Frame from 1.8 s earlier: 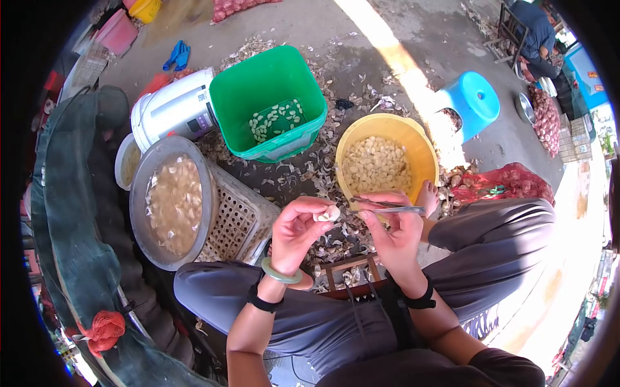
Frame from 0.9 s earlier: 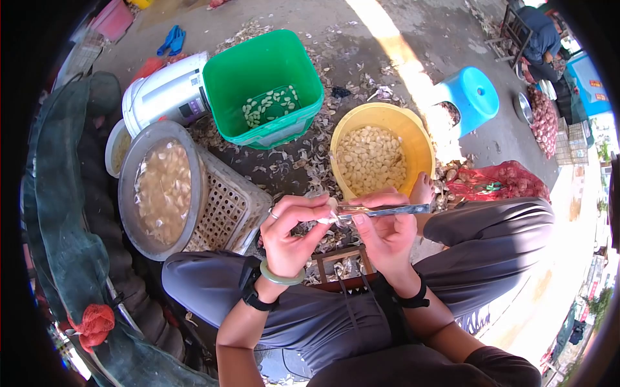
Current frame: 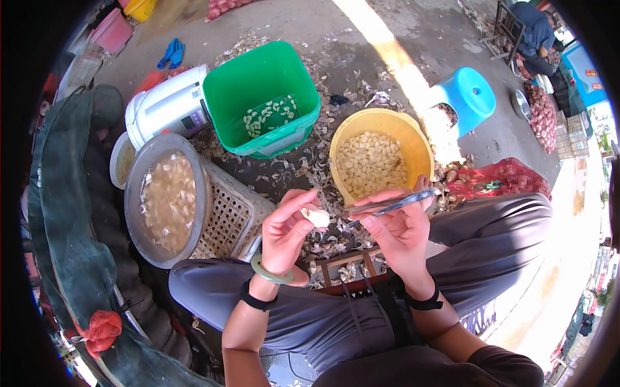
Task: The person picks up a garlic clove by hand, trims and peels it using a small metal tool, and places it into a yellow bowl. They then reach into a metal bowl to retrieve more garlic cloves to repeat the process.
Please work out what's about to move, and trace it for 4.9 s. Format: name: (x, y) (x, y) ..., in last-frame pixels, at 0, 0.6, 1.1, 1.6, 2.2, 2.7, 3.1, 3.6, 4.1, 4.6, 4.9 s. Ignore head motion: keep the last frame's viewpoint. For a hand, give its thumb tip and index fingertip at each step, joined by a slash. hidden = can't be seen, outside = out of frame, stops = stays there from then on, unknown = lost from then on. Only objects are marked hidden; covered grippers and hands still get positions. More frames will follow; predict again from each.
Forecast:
metal peeling tweezers: (391, 204) (378, 237) (372, 242) (347, 233) (377, 217) (373, 211) (385, 210) (376, 220) (376, 214) (376, 211) (377, 196)
garlic clove: (317, 218) (322, 220) (320, 219) (300, 202) (318, 219) (326, 219) (319, 213) (327, 216) stops
left hand: (313, 225)/(312, 197) (325, 232)/(320, 211) (324, 228)/(321, 210) (290, 209)/(289, 189) (310, 220)/(313, 210) (321, 219)/(319, 210) (312, 215)/(316, 203) (330, 225)/(327, 197) (330, 227)/(327, 202) (325, 226)/(328, 208) (331, 230)/(326, 208)
right hand: (359, 220)/(364, 201) (343, 237)/(358, 225) (344, 232)/(354, 225) (340, 232)/(339, 228) (346, 229)/(357, 205) (344, 224)/(350, 204) (355, 220)/(366, 198) (347, 227)/(352, 213) (349, 223)/(353, 206) (352, 221)/(354, 208) (355, 204)/(358, 195)

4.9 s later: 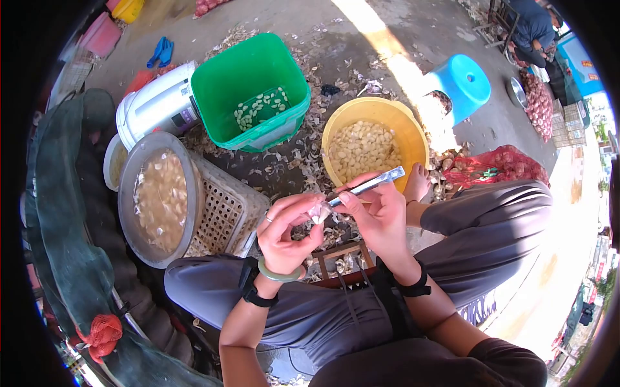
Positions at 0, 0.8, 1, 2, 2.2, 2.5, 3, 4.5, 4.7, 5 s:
metal peeling tweezers: (368, 186) (351, 202) (356, 196) (346, 191) (352, 189) (366, 178) (372, 182) (371, 181) (360, 193) (365, 201)
garlic clove: (319, 212) (321, 208) (323, 209) (325, 204) (330, 202) (346, 196) hidden hidden hidden hidden
left hand: (322, 223)/(315, 199) (318, 216)/(310, 203) (319, 217)/(312, 205) (326, 213)/(324, 200) (324, 210)/(321, 197) (329, 213)/(326, 200) (322, 207)/(321, 190) (306, 202)/(308, 185) (310, 206)/(311, 190) (314, 208)/(316, 191)
right hand: (345, 194)/(349, 185) (331, 212)/(329, 201) (329, 213)/(328, 203) (330, 202)/(330, 202) (335, 195)/(334, 196) (353, 182)/(345, 192) (353, 188)/(339, 183) (347, 204)/(355, 185) (331, 214)/(342, 187) (331, 218)/(343, 195)

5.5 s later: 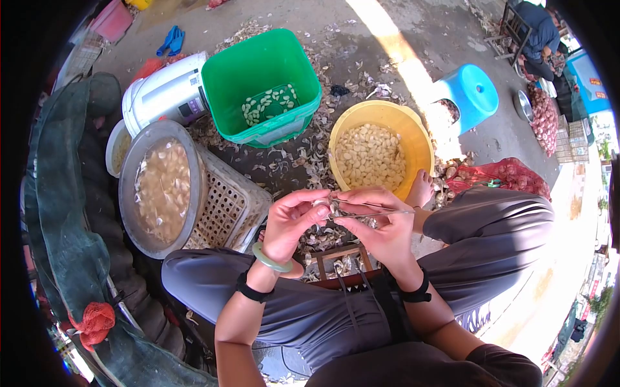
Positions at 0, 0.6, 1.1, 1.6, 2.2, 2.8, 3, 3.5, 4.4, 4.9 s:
metal peeling tweezers: (374, 208) (375, 204) (378, 201) (376, 202) (380, 199) (384, 192) (357, 193) (385, 213) (379, 209) (371, 192)
garlic clove: (323, 204) (320, 204) (323, 208) (325, 204) (321, 201) (332, 212) (320, 203) (323, 204) (329, 212) (313, 203)
left hand: (322, 210)/(325, 191) (326, 215)/(324, 196) (324, 216)/(324, 204) (329, 212)/(329, 201) (323, 208)/(320, 190) (331, 215)/(329, 209) (322, 213)/(314, 196) (325, 212)/(326, 186) (332, 220)/(327, 203) (320, 214)/(306, 193)
right hand: (343, 220)/(351, 199) (347, 214)/(352, 197) (347, 211)/(356, 200) (347, 207)/(355, 199) (349, 211)/(357, 189) (352, 198)/(356, 191) (339, 206)/(346, 199) (347, 217)/(364, 198) (341, 211)/(353, 201) (348, 202)/(357, 191)

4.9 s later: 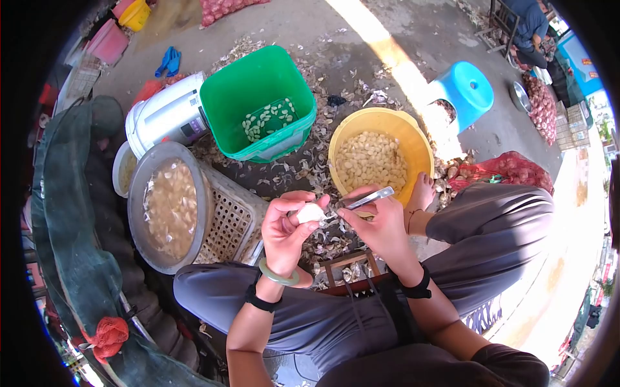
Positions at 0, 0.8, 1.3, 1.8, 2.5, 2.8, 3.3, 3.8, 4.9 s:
metal peeling tweezers: (366, 199) (370, 223) (372, 202) (341, 212) (361, 200) (355, 205) (363, 200) (360, 200) (360, 204)
garlic clove: (310, 214) (318, 218) (319, 216) (321, 214) (329, 217) (329, 213) (335, 216) (329, 213) (303, 199)
left hand: (317, 224)/(303, 205) (326, 229)/(310, 214) (323, 226)/(312, 209) (315, 224)/(313, 203) (315, 221)/(322, 204) (314, 217)/(324, 203) (331, 227)/(331, 206) (321, 213)/(331, 201) (297, 200)/(311, 185)
right hand: (345, 211)/(352, 199) (339, 225)/(349, 209) (347, 211)/(353, 201) (348, 206)/(340, 206) (355, 203)/(350, 197) (358, 199)/(349, 199) (356, 203)/(348, 202) (355, 198)/(348, 197) (367, 198)/(359, 197)

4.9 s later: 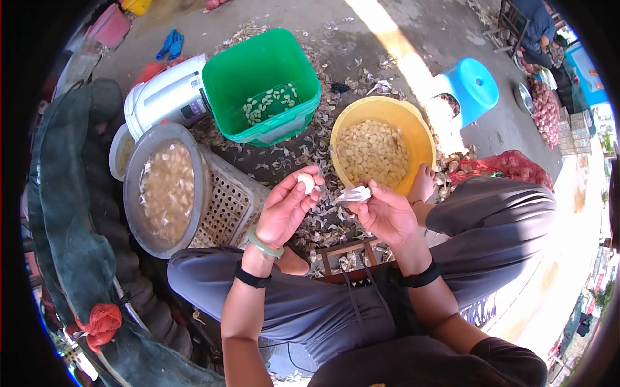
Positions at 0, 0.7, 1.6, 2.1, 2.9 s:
metal peeling tweezers: (364, 190) (374, 208) (396, 184) (390, 193) (383, 186)
garlic clove: (306, 182) (322, 194) (331, 197) stops
left hand: (300, 183)/(315, 168) (313, 194)/(322, 180) (332, 206)/(336, 182) (331, 207)/(338, 187) (330, 206)/(330, 187)
right hand: (372, 183)/(363, 183) (340, 213)/(357, 193) (364, 191)/(377, 176) (363, 195)/(375, 183) (353, 204)/(358, 180)

